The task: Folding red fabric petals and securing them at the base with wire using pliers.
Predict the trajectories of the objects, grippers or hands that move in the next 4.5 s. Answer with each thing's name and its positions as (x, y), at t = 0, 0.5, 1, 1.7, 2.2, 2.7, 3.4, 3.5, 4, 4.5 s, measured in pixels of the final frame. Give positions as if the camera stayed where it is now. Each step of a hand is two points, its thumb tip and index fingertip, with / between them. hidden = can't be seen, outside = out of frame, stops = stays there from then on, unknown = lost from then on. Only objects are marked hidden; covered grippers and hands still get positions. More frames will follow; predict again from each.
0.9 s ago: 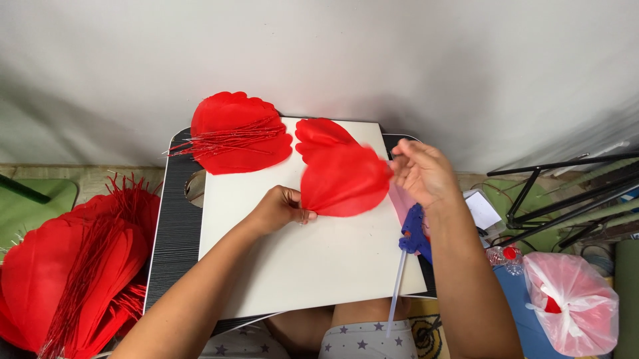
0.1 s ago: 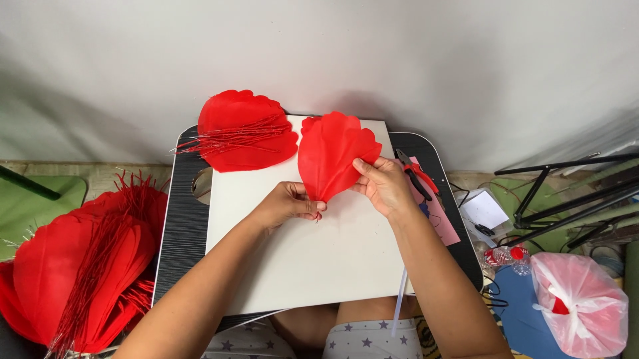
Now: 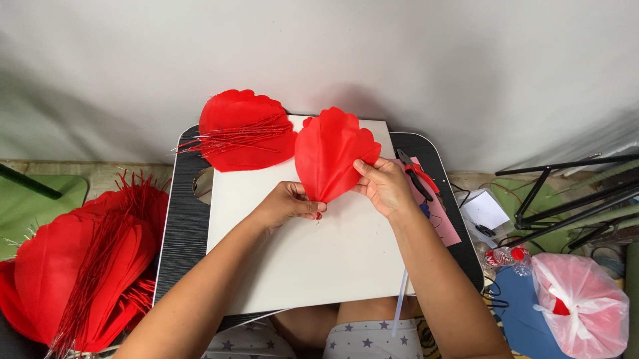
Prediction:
pleated red fabric petal: (333, 154) (333, 154) (334, 155) (283, 137) (338, 127) (337, 141) stops
left hand: (328, 210)/(327, 200) (323, 210)/(321, 202) (323, 207)/(322, 199) (321, 184)/(313, 174) (288, 163)/(285, 152) (288, 161)/(290, 151) (315, 122)/(313, 113) (314, 120)/(312, 112) (314, 133)/(317, 111) (293, 130)/(302, 125)
right hand: (355, 161)/(352, 160) (367, 152)/(361, 156) (370, 151)/(365, 153) (318, 184)/(315, 180) (380, 139)/(379, 139) (356, 135)/(356, 111) (379, 158)/(381, 153) (379, 158)/(380, 153) (379, 148)/(379, 145) (380, 146)/(378, 137)

